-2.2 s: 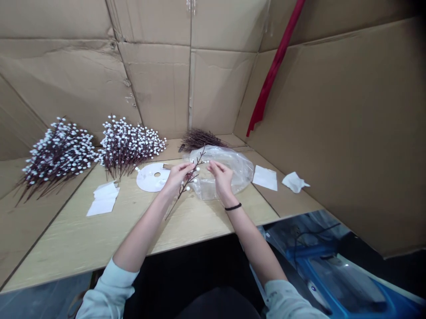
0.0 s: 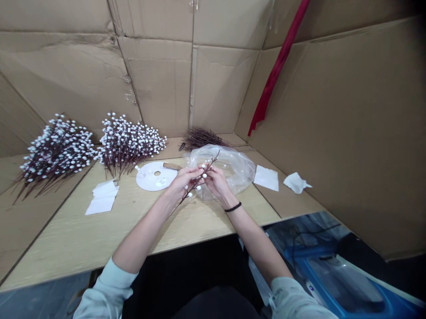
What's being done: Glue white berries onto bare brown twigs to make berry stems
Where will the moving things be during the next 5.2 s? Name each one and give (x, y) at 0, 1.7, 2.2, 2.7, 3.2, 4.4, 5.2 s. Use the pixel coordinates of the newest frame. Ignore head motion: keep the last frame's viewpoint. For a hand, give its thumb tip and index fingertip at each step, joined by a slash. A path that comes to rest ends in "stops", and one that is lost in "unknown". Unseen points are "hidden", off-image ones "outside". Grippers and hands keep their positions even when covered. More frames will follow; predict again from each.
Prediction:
brown twig with white berries: (195, 183) (174, 183) (173, 184) (172, 187) (177, 187) (183, 188) (184, 189)
left hand: (207, 172)/(207, 170) (182, 162)/(179, 157) (183, 162)/(178, 156) (185, 162)/(180, 157) (185, 161)/(182, 154) (190, 161)/(186, 159) (190, 161)/(186, 161)
right hand: (204, 171)/(203, 166) (206, 166)/(205, 171) (209, 170)/(207, 175) (204, 160)/(200, 159) (209, 146)/(209, 142) (192, 158)/(192, 152) (191, 160)/(191, 155)

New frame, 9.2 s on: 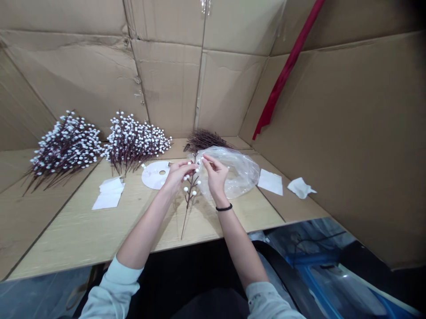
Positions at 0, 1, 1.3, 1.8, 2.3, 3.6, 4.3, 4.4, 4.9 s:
brown twig with white berries: (190, 191) (187, 192) (187, 192) (189, 192) (190, 192) (184, 191) (181, 190) stops
left hand: (200, 166)/(196, 166) (198, 169)/(194, 165) (198, 169)/(195, 167) (199, 168)/(194, 166) (199, 167)/(197, 165) (189, 161)/(188, 161) (186, 161)/(185, 161) stops
right hand: (205, 160)/(203, 155) (200, 163)/(196, 161) (199, 163)/(196, 161) (199, 163)/(196, 161) (200, 162)/(196, 160) (204, 172)/(200, 172) (199, 169)/(196, 169) (201, 169)/(197, 170) (210, 175)/(208, 172)

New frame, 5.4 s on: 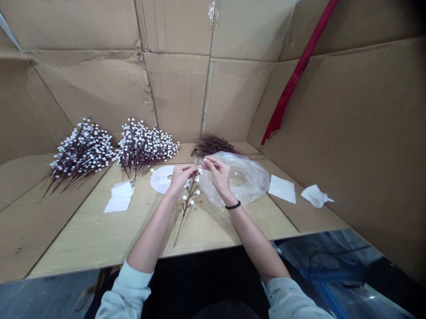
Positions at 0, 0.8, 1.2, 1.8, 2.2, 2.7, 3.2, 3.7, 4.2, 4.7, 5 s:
brown twig with white berries: (188, 198) (187, 200) (187, 200) (190, 200) (191, 200) (192, 200) (190, 204) stops
left hand: (199, 167)/(201, 168) (201, 169)/(202, 169) (202, 169)/(203, 169) (202, 169)/(204, 168) (203, 169)/(205, 168) (203, 170)/(203, 172) (203, 175)/(204, 177) stops
right hand: (206, 160)/(204, 159) (206, 165)/(204, 162) (206, 166)/(203, 163) (205, 167)/(203, 163) (207, 165)/(204, 162) (212, 164)/(210, 162) (205, 169)/(202, 166) stops

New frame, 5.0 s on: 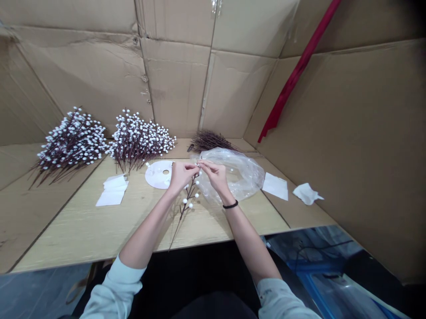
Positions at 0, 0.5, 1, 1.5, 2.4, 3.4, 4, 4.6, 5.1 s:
brown twig with white berries: (187, 200) (187, 200) (188, 201) (188, 200) (189, 200) (190, 201) (209, 166) (185, 129) (180, 133)
clear plastic bag: (230, 175) (230, 175) (230, 175) (230, 175) (230, 175) (230, 175) (230, 175) (233, 176) (228, 150)
left hand: (199, 169)/(201, 171) (198, 169)/(201, 171) (199, 169)/(201, 172) (203, 170)/(203, 172) (202, 168)/(203, 170) (206, 170)/(205, 170) (197, 163)/(213, 173) (185, 150)/(187, 149) (182, 150)/(184, 149)
right hand: (200, 166)/(197, 163) (201, 166)/(196, 164) (201, 166)/(196, 164) (205, 163)/(200, 163) (203, 164)/(199, 168) (215, 158)/(206, 158) (228, 120)/(221, 128) (251, 169)/(263, 152) (257, 148)/(256, 143)

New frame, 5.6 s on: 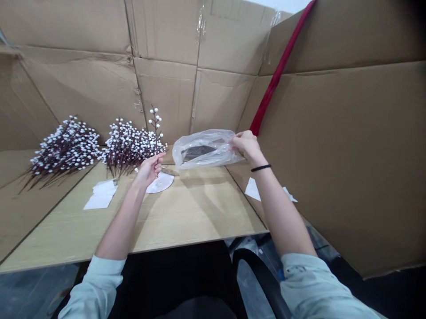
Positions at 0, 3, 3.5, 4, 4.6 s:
brown twig with white berries: (157, 142) (178, 140) (177, 140) (177, 140) hidden
clear plastic bag: (208, 149) (214, 180) stops
left hand: (160, 156)/(164, 154) (181, 150)/(182, 151) stops
right hand: (232, 144)/(230, 144) (188, 173)/(187, 174) (187, 180)/(186, 181) (190, 176)/(187, 179) (206, 175)/(200, 174)

